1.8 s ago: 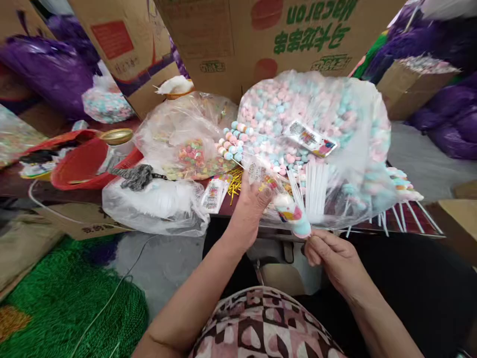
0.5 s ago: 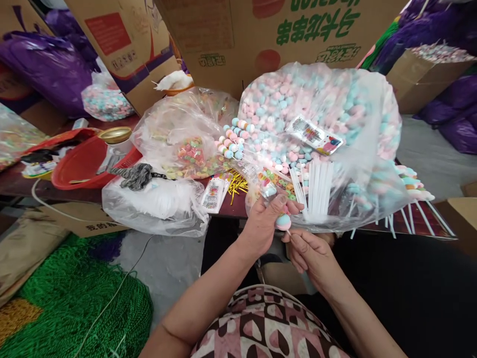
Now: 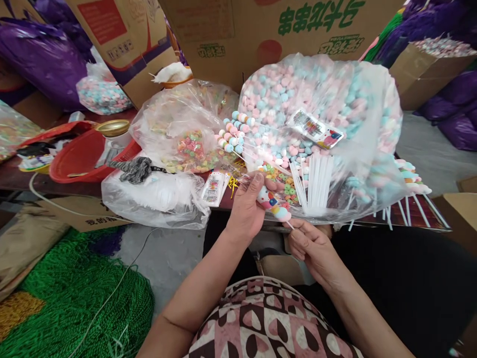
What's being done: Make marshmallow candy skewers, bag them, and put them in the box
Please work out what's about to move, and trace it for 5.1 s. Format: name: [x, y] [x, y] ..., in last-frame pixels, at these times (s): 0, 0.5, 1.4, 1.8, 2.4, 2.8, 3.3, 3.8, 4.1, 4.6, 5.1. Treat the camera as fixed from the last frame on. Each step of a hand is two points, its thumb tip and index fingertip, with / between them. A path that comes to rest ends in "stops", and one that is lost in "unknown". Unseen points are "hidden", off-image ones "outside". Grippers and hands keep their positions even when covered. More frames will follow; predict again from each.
marshmallow skewer with blue ends: [273, 205] [272, 207] [265, 200] [280, 178] [282, 178] [280, 178] [276, 179] [281, 180] [272, 184] [282, 178] [265, 183]
clear printed candy wrapper: [264, 196] [262, 189] [260, 196] [278, 176] [280, 170] [278, 171] [273, 172] [278, 173] [269, 180] [281, 174] [265, 179]
left hand: [265, 172]/[266, 178] [277, 184]/[282, 202] [275, 190]/[275, 194] [282, 205]/[270, 188] [279, 201]/[281, 195] [276, 200]/[279, 198] [278, 201]/[276, 195] [274, 196]/[278, 197] [272, 200]/[276, 202] [277, 203]/[274, 200] [277, 202]/[278, 198]
right hand: [291, 228]/[284, 226] [288, 226]/[280, 232] [283, 228]/[275, 232] [294, 221]/[285, 222] [291, 224]/[284, 212] [289, 226]/[283, 211] [290, 227]/[284, 211] [290, 228]/[287, 210] [296, 223]/[288, 211] [295, 218]/[287, 204] [292, 221]/[281, 214]

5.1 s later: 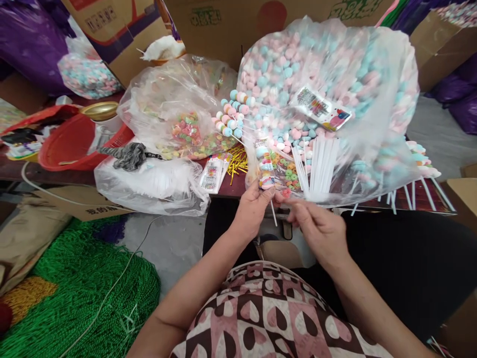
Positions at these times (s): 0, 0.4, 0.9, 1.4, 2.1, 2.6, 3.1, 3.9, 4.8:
marshmallow skewer with blue ends: [265, 167] [278, 171] [282, 174] [290, 175] [268, 172] [268, 171] [271, 171] [274, 182] [198, 170]
clear printed candy wrapper: [264, 163] [277, 168] [283, 171] [290, 175] [267, 171] [268, 171] [270, 169] [275, 180] [198, 169]
left hand: [277, 187]/[277, 183] [286, 195]/[283, 178] [280, 195]/[280, 177] [276, 197]/[280, 184] [275, 200]/[274, 203] [279, 186]/[281, 172] [294, 192]/[293, 194] unknown
right hand: [292, 206]/[281, 199] [289, 193]/[283, 190] [288, 197]/[284, 199] [281, 209]/[279, 209] [283, 207]/[280, 206] [291, 208]/[286, 209] [283, 208]/[271, 213] [263, 184]/[270, 176] [234, 170]/[235, 174]

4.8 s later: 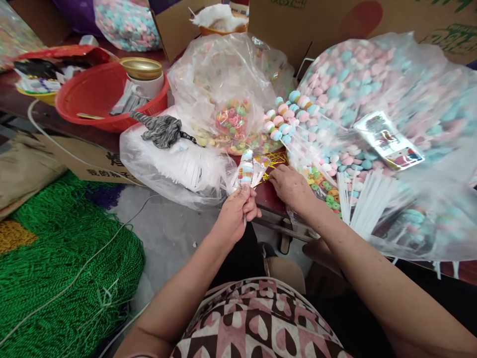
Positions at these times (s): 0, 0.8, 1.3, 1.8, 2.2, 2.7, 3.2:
marshmallow skewer with blue ends: [247, 170] [277, 160] [278, 159] [279, 159] [296, 172] [295, 167] [294, 167]
clear printed candy wrapper: [247, 168] [278, 157] [279, 156] [280, 156] [298, 169] [296, 163] [296, 164]
gold twist tie: hidden [265, 180] [271, 184] [275, 181] [280, 189] stops
left hand: [252, 181]/[255, 195] [275, 185]/[273, 188] unknown
right hand: [272, 176]/[269, 180] [277, 183]/[274, 183] [279, 187]/[274, 185] [282, 184]/[276, 184] [282, 189]/[284, 193] [287, 188]/[286, 197] [288, 190]/[285, 191]

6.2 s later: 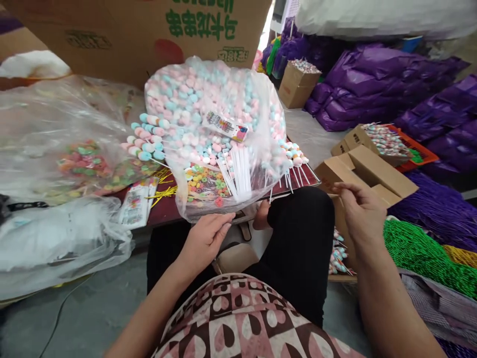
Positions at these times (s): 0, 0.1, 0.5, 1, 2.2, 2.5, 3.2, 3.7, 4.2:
clear printed candy wrapper: hidden hidden hidden [144, 206] [205, 220] [206, 221] [205, 218] [220, 205] [206, 202]
left hand: [228, 225]/[235, 216] [225, 225]/[233, 218] [160, 207]/[163, 200] [127, 201]/[128, 202] [199, 214]/[196, 228] [206, 225]/[204, 227] [202, 212]/[207, 219] [209, 202]/[209, 211] [198, 197]/[198, 198]

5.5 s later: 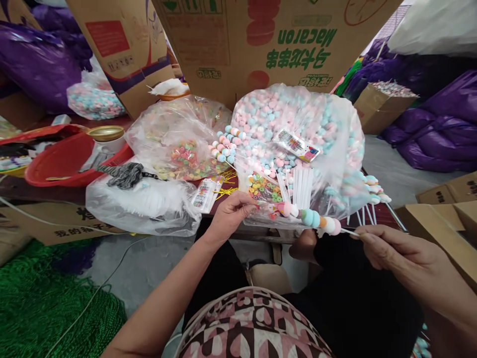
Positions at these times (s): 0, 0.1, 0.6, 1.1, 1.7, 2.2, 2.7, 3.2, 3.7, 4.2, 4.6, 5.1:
clear printed candy wrapper: [261, 210] [261, 208] [263, 214] [257, 209] [268, 217] [263, 227] [276, 227] [255, 211] [253, 212] [260, 227] [261, 230] [263, 230]
marshmallow skewer with pink ends: [309, 218] [309, 215] [308, 222] [323, 208] [305, 168] [254, 200] [284, 176] [315, 195] [299, 219] [295, 235] [286, 235] [285, 237]
left hand: [255, 206]/[256, 205] [254, 205]/[255, 205] [257, 208]/[257, 208] [250, 202]/[245, 204] [262, 215]/[259, 217] [269, 221]/[265, 221] [276, 225]/[271, 226] [247, 212]/[241, 212] [245, 212]/[240, 211] [251, 221]/[247, 220] [257, 223]/[252, 223] [258, 219]/[254, 218]
right hand: [360, 235]/[350, 234] [358, 234]/[348, 235] [353, 233]/[345, 238] [353, 227]/[348, 233] [316, 202]/[308, 211] [286, 218]/[280, 227] [300, 210]/[294, 217] [335, 228]/[331, 238] [335, 240]/[331, 249] [338, 249]/[336, 253] [324, 244]/[323, 252] [314, 252]/[313, 251]

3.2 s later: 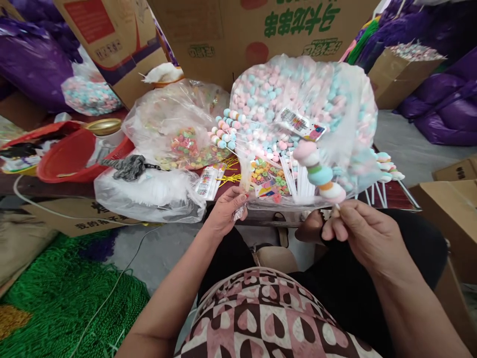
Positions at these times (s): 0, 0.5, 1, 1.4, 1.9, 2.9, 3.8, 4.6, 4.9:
clear printed candy wrapper: [257, 194] [254, 195] [263, 209] [264, 212] [266, 212] [259, 191] [252, 184] [264, 179] [266, 177]
marshmallow skewer with pink ends: [319, 173] [302, 199] [299, 215] [289, 216] [288, 218] [277, 203] [267, 203] [275, 193] [275, 192]
left hand: [248, 195]/[243, 196] [246, 195]/[241, 196] [253, 203]/[250, 203] [259, 205]/[254, 206] [259, 201]/[256, 201] [271, 197]/[271, 194] [274, 189]/[272, 195] [277, 205]/[273, 199] [275, 202]/[273, 203]
right hand: [340, 205]/[335, 216] [339, 217]/[335, 227] [342, 226]/[340, 231] [328, 223]/[327, 231] [317, 231]/[317, 230] [297, 219]/[291, 221] [281, 229]/[275, 226] [290, 222]/[284, 213] [291, 224]/[286, 213]

